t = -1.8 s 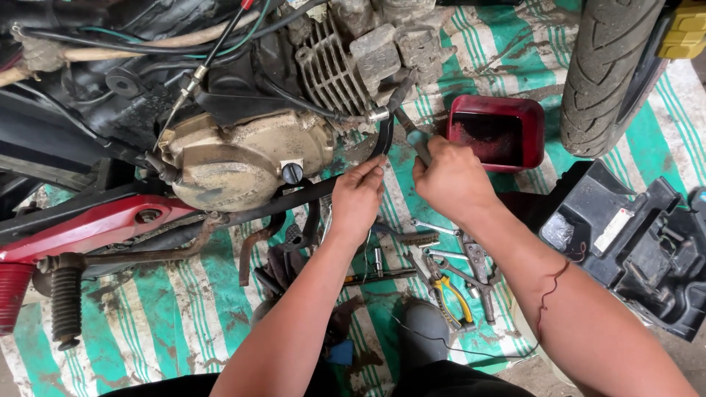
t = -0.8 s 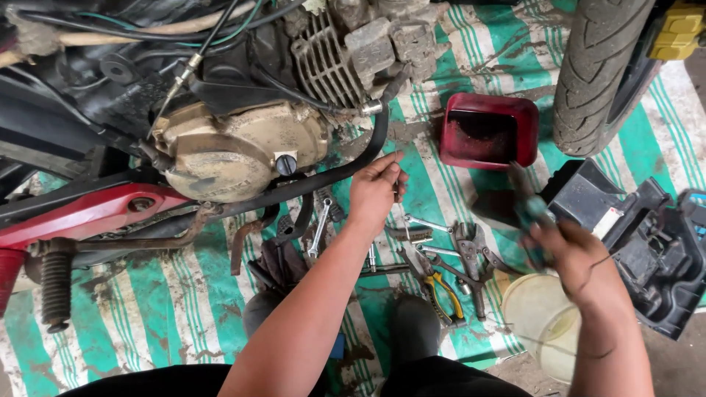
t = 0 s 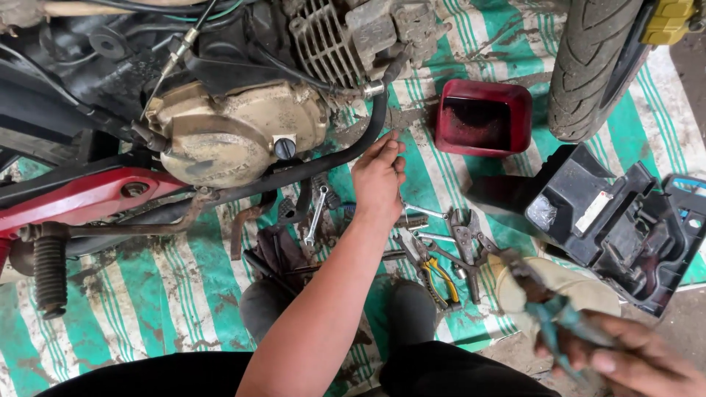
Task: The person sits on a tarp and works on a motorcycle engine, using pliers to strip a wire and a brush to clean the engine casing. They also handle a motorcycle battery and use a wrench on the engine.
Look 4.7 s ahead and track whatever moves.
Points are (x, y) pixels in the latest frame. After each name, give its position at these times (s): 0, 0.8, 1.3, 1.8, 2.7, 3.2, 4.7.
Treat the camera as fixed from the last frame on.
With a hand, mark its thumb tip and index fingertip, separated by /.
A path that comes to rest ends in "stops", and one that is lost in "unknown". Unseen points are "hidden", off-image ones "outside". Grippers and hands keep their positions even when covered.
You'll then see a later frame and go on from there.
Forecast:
teal-handled cutting pliers: (548, 309) (511, 224) (405, 127) (408, 125) (408, 125) (403, 122) hidden
left hand: (393, 144)/(396, 133) (394, 145)/(394, 129) (390, 154)/(390, 140) (397, 153)/(397, 138) (398, 152)/(404, 143) (397, 158)/(406, 153) (531, 104)/(524, 112)
right hand: (594, 362)/(568, 358) (565, 258)/(554, 260) (441, 130)/(442, 149) (440, 130)/(441, 147) (435, 134)/(416, 135) (400, 158)/(398, 140) (396, 157)/(410, 133)

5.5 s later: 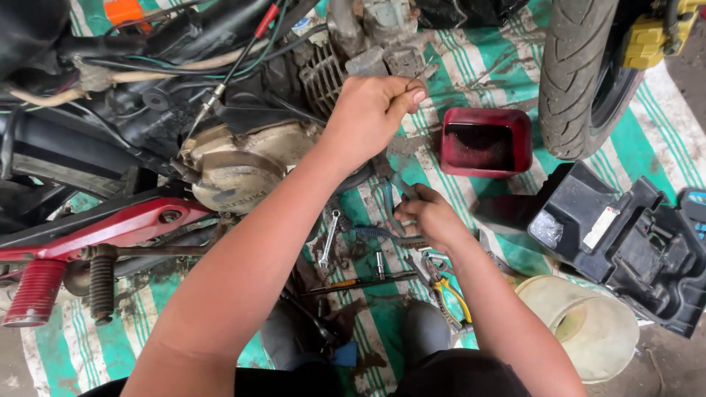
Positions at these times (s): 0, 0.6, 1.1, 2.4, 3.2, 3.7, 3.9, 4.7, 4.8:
teal-handled cutting pliers: (395, 187) (391, 164) (389, 163) (385, 166) (383, 161) (381, 171) (378, 165) (380, 161) (382, 161)
long thin bent wire: hidden hidden hidden (236, 70) (198, 100) (183, 90) (187, 89) (198, 89) (198, 94)
left hand: (416, 95)/(418, 101) (411, 97)/(408, 98) (416, 98)/(407, 111) (370, 136)/(376, 153) (316, 148)/(333, 148) (301, 137)/(316, 137) (309, 139)/(323, 143) (339, 140)/(350, 148) (337, 143)/(347, 150)
right hand: (405, 203)/(404, 200) (413, 185)/(405, 177) (411, 183)/(402, 177) (409, 178)/(398, 177) (381, 178)/(388, 178) (385, 201)/(388, 190) (380, 194)/(382, 183) (376, 184)/(381, 169) (376, 184)/(379, 166)

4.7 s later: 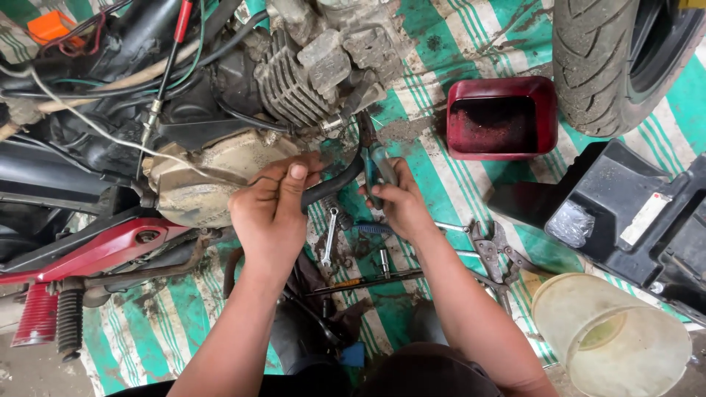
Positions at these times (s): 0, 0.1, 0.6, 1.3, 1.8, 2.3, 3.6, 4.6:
teal-handled cutting pliers: (375, 161) (377, 161) (371, 141) (392, 191) (380, 178) (389, 176) (414, 159) (390, 196)
long thin bent wire: (116, 138) (119, 142) (139, 173) (369, 83) (536, 19) (552, 39) (549, 83) (526, 92)
left hand: (299, 163)/(316, 168) (299, 166)/(314, 169) (300, 188)/(314, 183) (369, 139)/(373, 136) (493, 62)/(475, 58) (498, 66)/(486, 69) (441, 119)/(436, 129) (406, 172)/(414, 164)
right hand: (372, 188)/(378, 169) (372, 188)/(376, 166) (379, 183)/(393, 158) (400, 219)/(391, 197) (389, 204)/(381, 186) (404, 192)/(384, 174) (403, 178)/(405, 169) (397, 220)/(391, 199)

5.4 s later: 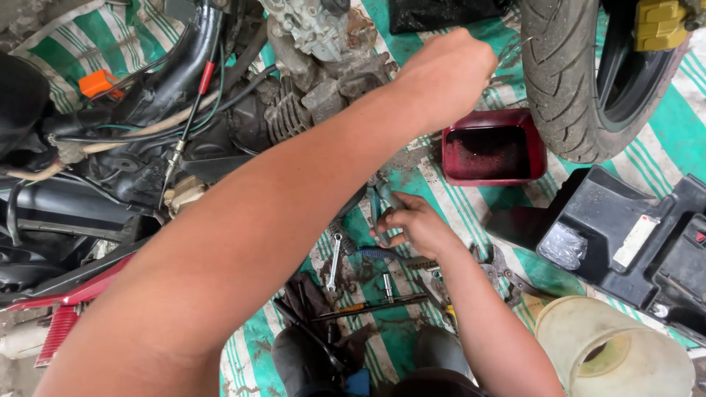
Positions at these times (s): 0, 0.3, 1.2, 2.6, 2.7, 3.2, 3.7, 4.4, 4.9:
teal-handled cutting pliers: (381, 196) (388, 201) (434, 263) (440, 318) (430, 305) (420, 287) stops
long thin bent wire: (507, 53) (514, 47) (491, 142) hidden hidden (446, 186) (445, 176) stops
left hand: (474, 83)/(469, 85) (474, 82)/(473, 84) (443, 170)/(471, 133) (407, 256)/(407, 254) (407, 240)/(406, 234) (347, 149)/(362, 147) (365, 155)/(380, 150) (352, 238)/(353, 231) (361, 252)/(362, 245)
right hand: (392, 219)/(380, 200) (390, 220)/(394, 195) (440, 294)/(437, 277) (466, 352)/(467, 324) (446, 349)/(442, 329) (429, 236)/(421, 232) (434, 226)/(425, 214) (351, 186)/(345, 153) (345, 154)/(354, 149)

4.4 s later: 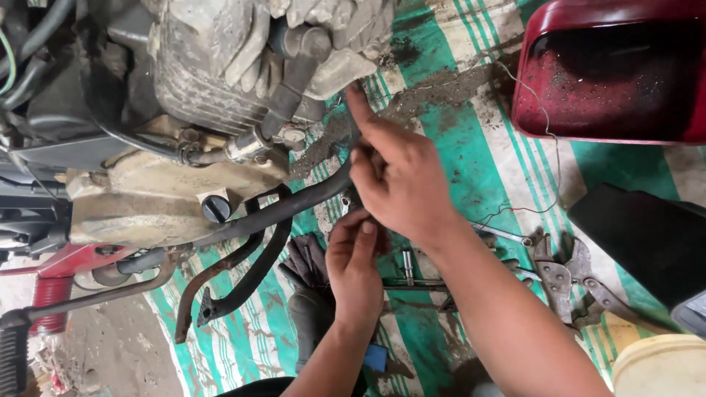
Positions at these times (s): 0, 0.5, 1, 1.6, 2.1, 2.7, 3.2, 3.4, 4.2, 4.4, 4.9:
blue-handled wire brush: (403, 232) (403, 232) (403, 232) (403, 232) (403, 232) (403, 232) (403, 232) (403, 232) (403, 232) (413, 247) (440, 269)
left hand: (368, 227)/(373, 213) (385, 239)/(390, 227) (385, 243)/(391, 233) (389, 244)/(398, 235) (387, 244)/(397, 235) (401, 263)/(413, 254) (340, 313)/(339, 301) (344, 309)/(341, 295) (376, 283)/(375, 271) (427, 247)/(431, 230) (428, 272)/(440, 269)
right hand: (358, 163)/(343, 103) (349, 99)/(363, 91) (388, 88)/(394, 83) (360, 99)/(375, 90) (375, 86)/(382, 76) (380, 94)/(383, 75) (432, 57)/(431, 65) (445, 69)/(445, 80) (489, 380)/(493, 360) (478, 355)/(467, 328) (489, 358)/(484, 340)

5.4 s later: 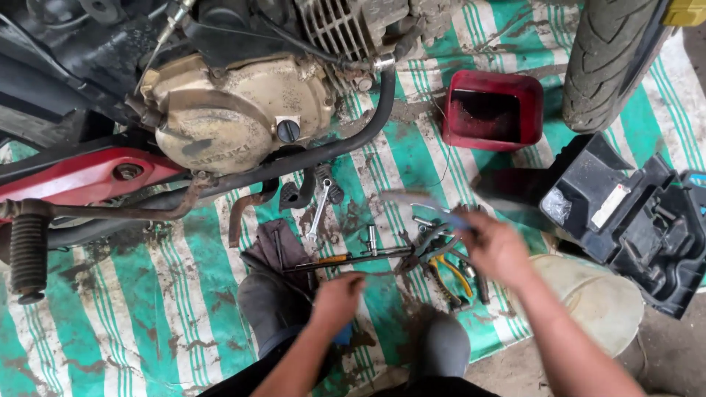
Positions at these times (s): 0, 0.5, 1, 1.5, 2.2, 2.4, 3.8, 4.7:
blue-handled wire brush: (432, 210) (423, 74) (440, 66) (416, 206) (377, 130) (406, 118) (384, 121) (385, 127)
left hand: (361, 285)/(359, 278) (316, 301)/(308, 295) stops
right hand: (460, 234)/(454, 219) (455, 80)/(466, 68) (466, 81)/(481, 68) (440, 232)/(440, 231) (400, 122)/(378, 131) (424, 122)/(399, 126) (405, 123)/(383, 132) (403, 130)/(381, 137)

